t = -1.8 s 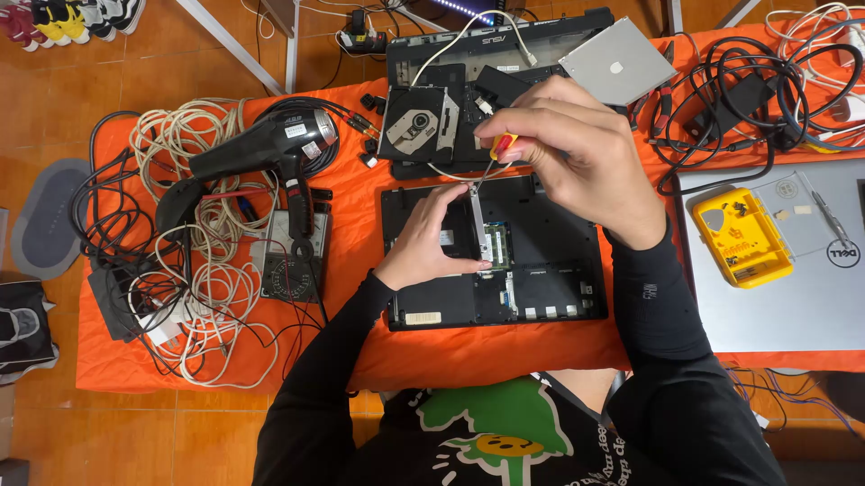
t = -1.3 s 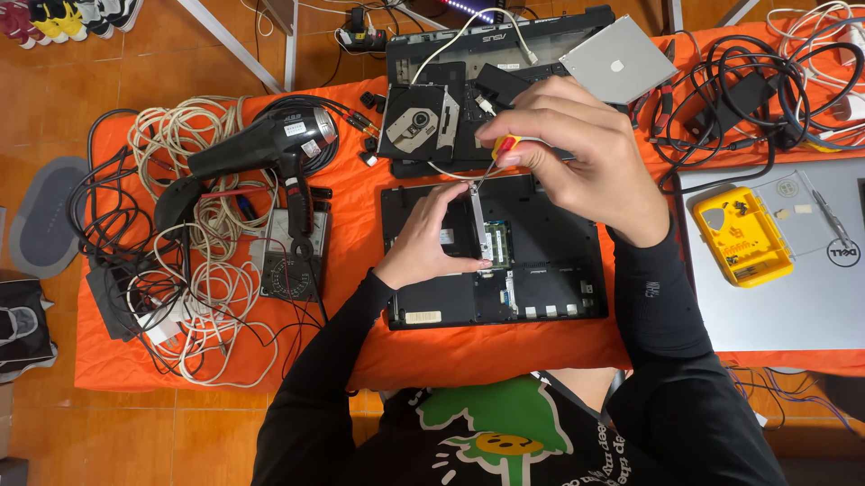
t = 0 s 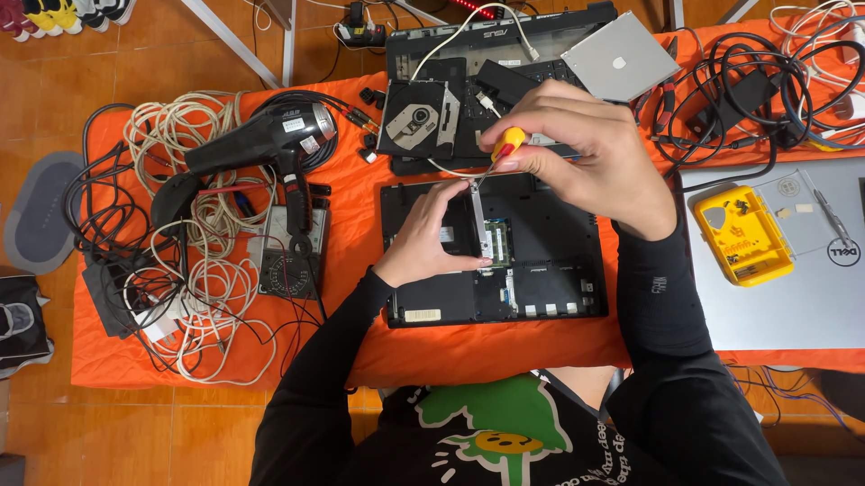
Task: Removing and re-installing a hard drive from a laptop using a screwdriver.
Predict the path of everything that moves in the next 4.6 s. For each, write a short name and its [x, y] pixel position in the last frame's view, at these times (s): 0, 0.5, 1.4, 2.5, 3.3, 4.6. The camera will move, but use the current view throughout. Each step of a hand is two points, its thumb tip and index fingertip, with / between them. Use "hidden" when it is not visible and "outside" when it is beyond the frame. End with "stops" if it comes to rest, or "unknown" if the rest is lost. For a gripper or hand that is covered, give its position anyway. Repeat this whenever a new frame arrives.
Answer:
yellow and red screwdriver: [501, 151] [501, 152] [496, 146] [492, 145] [490, 144] [484, 148]
right hand: [500, 161]/[493, 138] [499, 159]/[496, 134] [490, 158]/[490, 127] [485, 157]/[484, 129] [485, 157]/[482, 126] [479, 158]/[476, 132]

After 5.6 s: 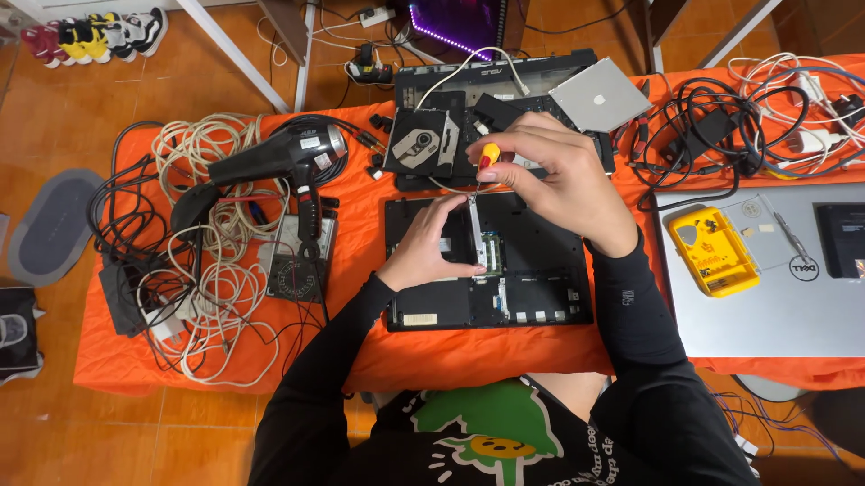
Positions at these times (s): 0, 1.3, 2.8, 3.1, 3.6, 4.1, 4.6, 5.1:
right hand: [481, 173]/[478, 150] [480, 178]/[480, 155] [486, 168]/[490, 138] [481, 168]/[485, 136] [484, 169]/[485, 136] [484, 167]/[483, 130] [486, 166]/[495, 136] [485, 167]/[491, 138]

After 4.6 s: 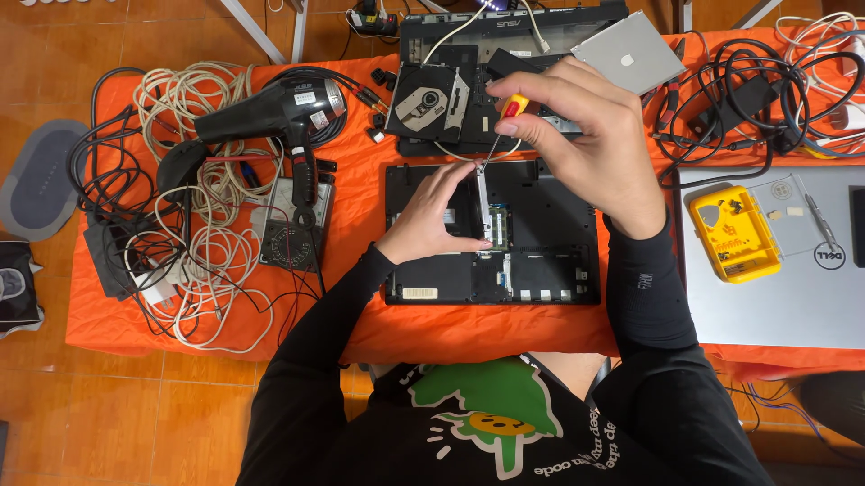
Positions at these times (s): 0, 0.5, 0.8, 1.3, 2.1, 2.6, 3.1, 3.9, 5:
yellow and red screwdriver: [507, 119] [505, 120] [505, 115] [526, 105] [508, 163] [514, 187] [504, 192] [620, 124] [647, 223]
silver hard drive in metal caddy: [482, 204] [482, 203] [483, 203] [482, 201] [450, 172] [473, 186] [437, 162] [425, 163] [430, 141]
left hand: [486, 247]/[473, 162] [485, 246]/[473, 161] [485, 246]/[473, 161] [487, 245]/[476, 158] [418, 189]/[454, 139] [476, 240]/[478, 149] [405, 157]/[445, 127] [452, 170]/[427, 131] [420, 136]/[430, 130]
right hand: [496, 128]/[507, 94] [495, 130]/[503, 96] [494, 124]/[507, 96] [535, 103]/[555, 43] [469, 214]/[481, 109] [471, 224]/[493, 158] [498, 194]/[485, 150] [645, 131]/[634, 122] [645, 254]/[650, 241]

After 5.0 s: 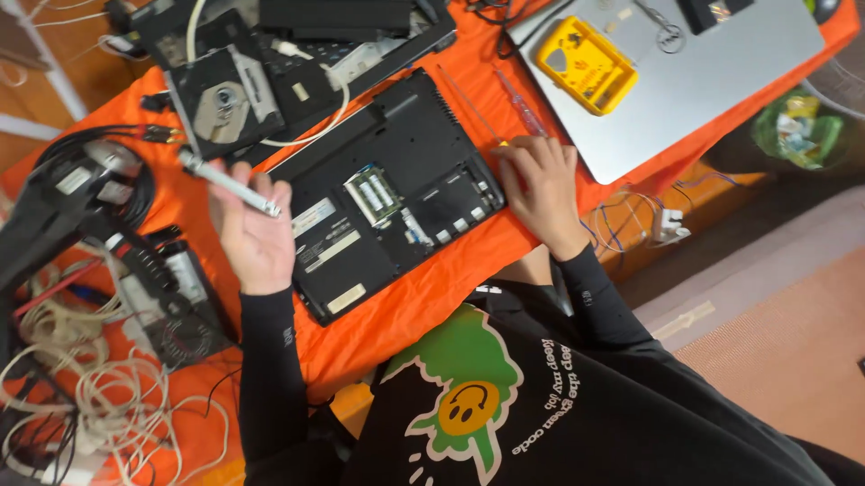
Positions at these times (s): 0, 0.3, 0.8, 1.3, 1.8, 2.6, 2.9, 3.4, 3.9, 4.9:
yellow and red screwdriver: [492, 131] [484, 136] [490, 159] stops
silver hard drive in metal caddy: [230, 185] [240, 190] [319, 208] [349, 216] [353, 206] [347, 207] [350, 210] [348, 213] [354, 217] [353, 220]
left hand: [211, 189]/[222, 173] [216, 191]/[212, 163] [262, 206]/[294, 161] [321, 216]/[326, 171] [338, 198]/[357, 171] [319, 203]/[351, 184] [324, 206]/[353, 181] [339, 216]/[350, 175] [365, 219]/[337, 177] [360, 216]/[341, 180]
right hand: [501, 165]/[496, 152] [496, 159]/[491, 149] [359, 253]/[310, 162] [372, 258]/[312, 171] [370, 255]/[326, 158] [369, 248]/[321, 154] [370, 251]/[322, 160] [373, 259]/[325, 159] [371, 260]/[325, 174] [374, 258]/[328, 177]

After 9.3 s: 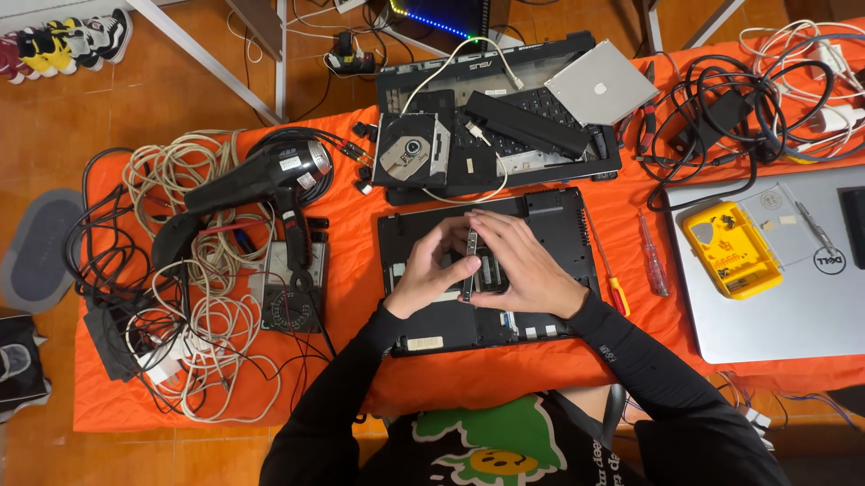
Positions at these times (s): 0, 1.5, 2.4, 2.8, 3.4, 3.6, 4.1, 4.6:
silver hard drive in metal caddy: [469, 262] [468, 257] [470, 258] [470, 260] [470, 260] [469, 260] [474, 255] [460, 236]
left hand: [476, 263]/[476, 222] [476, 259]/[476, 222] [477, 257]/[476, 221] [477, 261]/[476, 222] [477, 262]/[477, 223] [479, 263]/[477, 221] [478, 265]/[472, 212] [471, 270]/[450, 203]

